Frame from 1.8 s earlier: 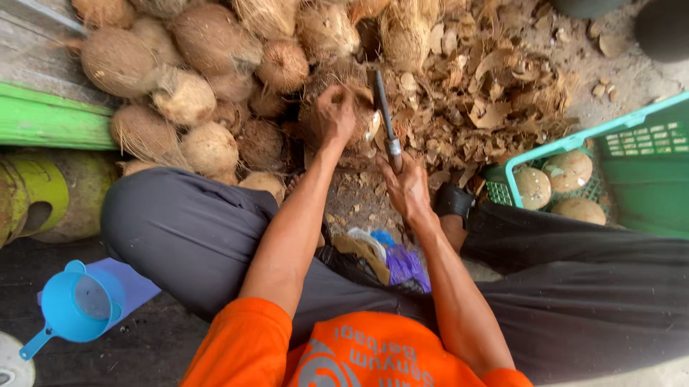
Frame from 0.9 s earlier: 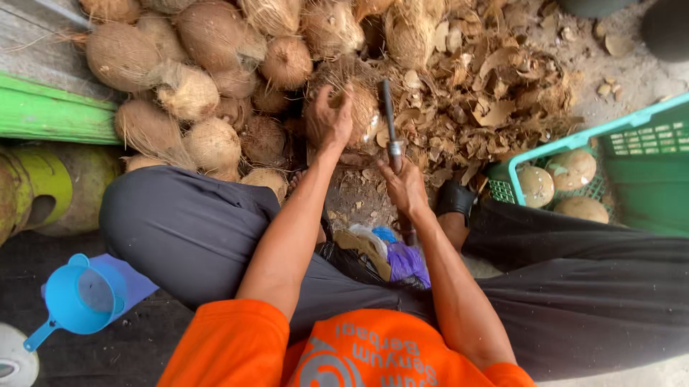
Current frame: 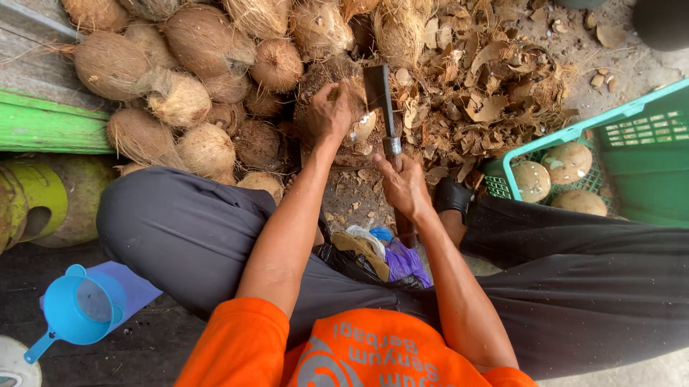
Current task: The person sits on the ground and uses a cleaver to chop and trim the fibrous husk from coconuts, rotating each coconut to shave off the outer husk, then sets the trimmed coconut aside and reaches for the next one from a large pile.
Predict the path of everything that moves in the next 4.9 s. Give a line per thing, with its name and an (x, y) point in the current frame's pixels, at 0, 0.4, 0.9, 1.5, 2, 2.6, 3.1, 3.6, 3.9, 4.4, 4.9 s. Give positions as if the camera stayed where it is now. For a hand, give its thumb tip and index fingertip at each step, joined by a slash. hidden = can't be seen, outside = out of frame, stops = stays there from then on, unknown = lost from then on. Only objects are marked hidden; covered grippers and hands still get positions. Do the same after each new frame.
cleaver with dark handle: (390, 129) (394, 131) (389, 124) (385, 132) (398, 127) (430, 101) (439, 103) (388, 136) (398, 126) (390, 129) (394, 122)
right hand: (382, 155)/(387, 168) (381, 151)/(384, 166) (376, 154)/(384, 171) (378, 151)/(385, 168) (388, 152)/(397, 157) (399, 143)/(400, 160) (392, 141)/(390, 157) (375, 154)/(382, 170) (383, 150)/(390, 156) (382, 149)/(387, 161) (383, 148)/(391, 166)

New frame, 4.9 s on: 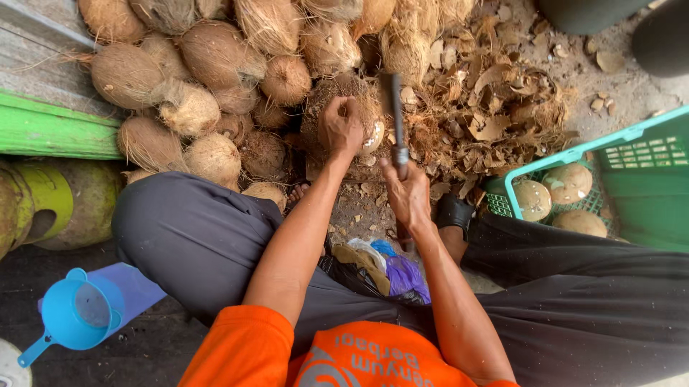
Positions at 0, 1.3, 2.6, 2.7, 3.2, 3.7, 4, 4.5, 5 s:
cleaver with dark handle: (398, 138) (415, 126) (398, 152) (395, 147) (401, 135) (404, 135) (391, 145) (392, 155) (394, 160)
left hand: (354, 93)/(354, 104) (361, 98)/(360, 104) (362, 107)/(340, 100) (367, 106)/(341, 97) (349, 99)/(348, 108) (348, 106)/(343, 112) (344, 100)/(340, 109) (337, 102)/(336, 112) (336, 102)/(333, 111)
right hand: (387, 163)/(394, 180) (394, 157)/(404, 178) (383, 171)/(389, 182) (383, 169)/(388, 181) (383, 163)/(390, 178) (386, 163)/(397, 180) (380, 166)/(385, 183) (377, 170)/(384, 185) (376, 176)/(383, 190)

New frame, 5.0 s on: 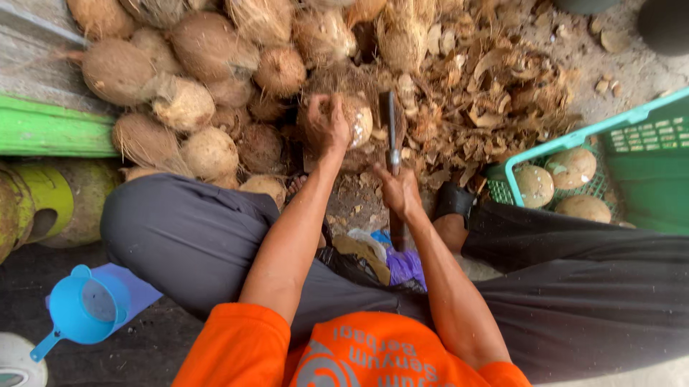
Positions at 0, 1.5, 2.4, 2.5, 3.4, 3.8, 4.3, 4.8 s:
cleaver with dark handle: (393, 148) (414, 114) (397, 129) (394, 132) (417, 110) (405, 113) (393, 131) (389, 132)
left hand: (333, 91)/(330, 101) (348, 73)/(349, 88) (348, 80)/(349, 97) (347, 77)/(351, 89) (349, 86)/(345, 87) (341, 83)/(343, 94) stops
right hand: (376, 165)/(383, 180) (396, 146)/(399, 155) (388, 146)/(392, 163) (380, 153)/(386, 170) (396, 145)/(402, 159) (385, 150)/(389, 162) (382, 153)/(390, 161) (377, 155)/(385, 165)

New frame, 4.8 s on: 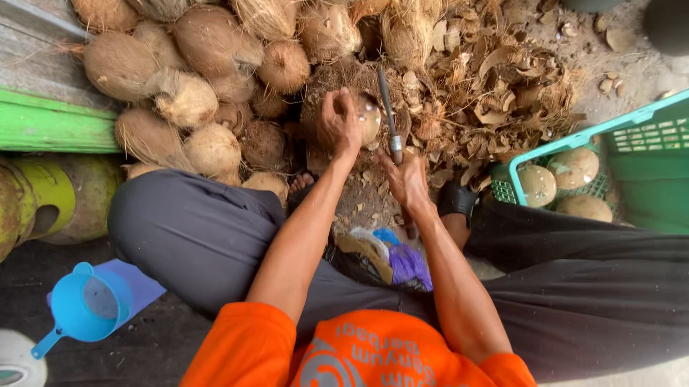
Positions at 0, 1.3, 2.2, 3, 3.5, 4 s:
cleaver with dark handle: (392, 131) (449, 125) (486, 115) (388, 134) (400, 129) (422, 114)
left hand: (345, 86)/(346, 96) (340, 90)/(328, 92) (359, 89)/(343, 95) (344, 75)/(346, 97) (350, 79)/(348, 92) (355, 82)/(356, 89)
right hand: (380, 154)/(388, 164) (427, 142)/(431, 155) (459, 132)/(462, 145) (382, 149)/(386, 163) (384, 152)/(392, 167) (395, 148)/(402, 166)

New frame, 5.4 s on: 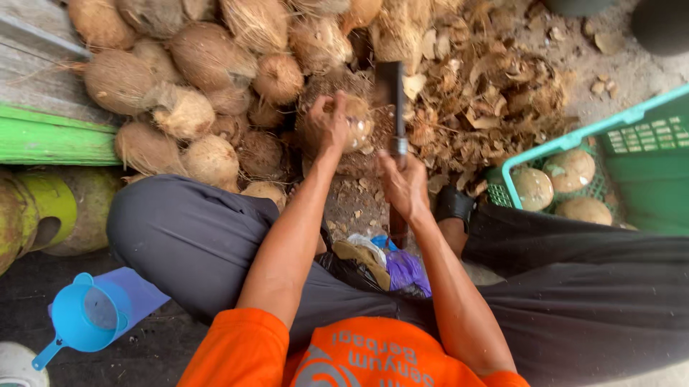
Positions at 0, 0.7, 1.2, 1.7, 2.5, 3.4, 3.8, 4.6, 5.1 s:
cleaver with dark handle: (398, 129) (382, 138) (401, 128) (387, 144) (383, 151) (393, 137) (406, 119) (387, 148) (425, 121)
left hand: (340, 87)/(338, 107) (338, 89)/(337, 108) (345, 94)/(340, 112) (344, 99)/(343, 112) (355, 104)/(337, 103) (351, 95)/(327, 93) (345, 95)/(334, 96) (341, 86)/(315, 86) (346, 89)/(338, 94)
right hand: (383, 153)/(387, 167) (372, 160)/(379, 174) (384, 154)/(391, 168) (375, 161)/(384, 178) (371, 170)/(381, 183) (379, 159)/(388, 172) (385, 153)/(392, 166) (384, 169)/(397, 181) (413, 145)/(418, 157)

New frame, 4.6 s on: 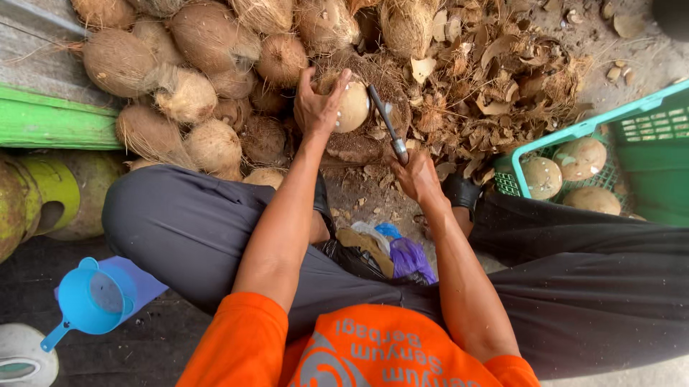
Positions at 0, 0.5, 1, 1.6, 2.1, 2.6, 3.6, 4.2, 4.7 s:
cleaver with dark handle: (393, 135) (433, 107) (410, 118) (418, 109) (405, 129) (418, 111) (420, 107) (397, 129) (416, 113)
partly peeled round coconut: (341, 103) (353, 104) (354, 110) (356, 108) (356, 109) (356, 110) (352, 111) (347, 111) (342, 112)
left hand: (347, 70)/(319, 70) (351, 73)/(344, 79) (343, 67)/(347, 90) (347, 73)/(351, 91) (349, 72)/(353, 93) (352, 77)/(352, 89) (348, 75)/(347, 93) (374, 102)/(336, 69) (349, 82)/(341, 91)
right hand: (389, 157)/(402, 169) (419, 133)/(425, 145) (396, 140)/(400, 155) (391, 141)/(394, 156) (388, 146)/(392, 162) (393, 140)/(396, 158) (391, 139)/(396, 158) (387, 150)/(400, 151) (400, 140)/(409, 143)

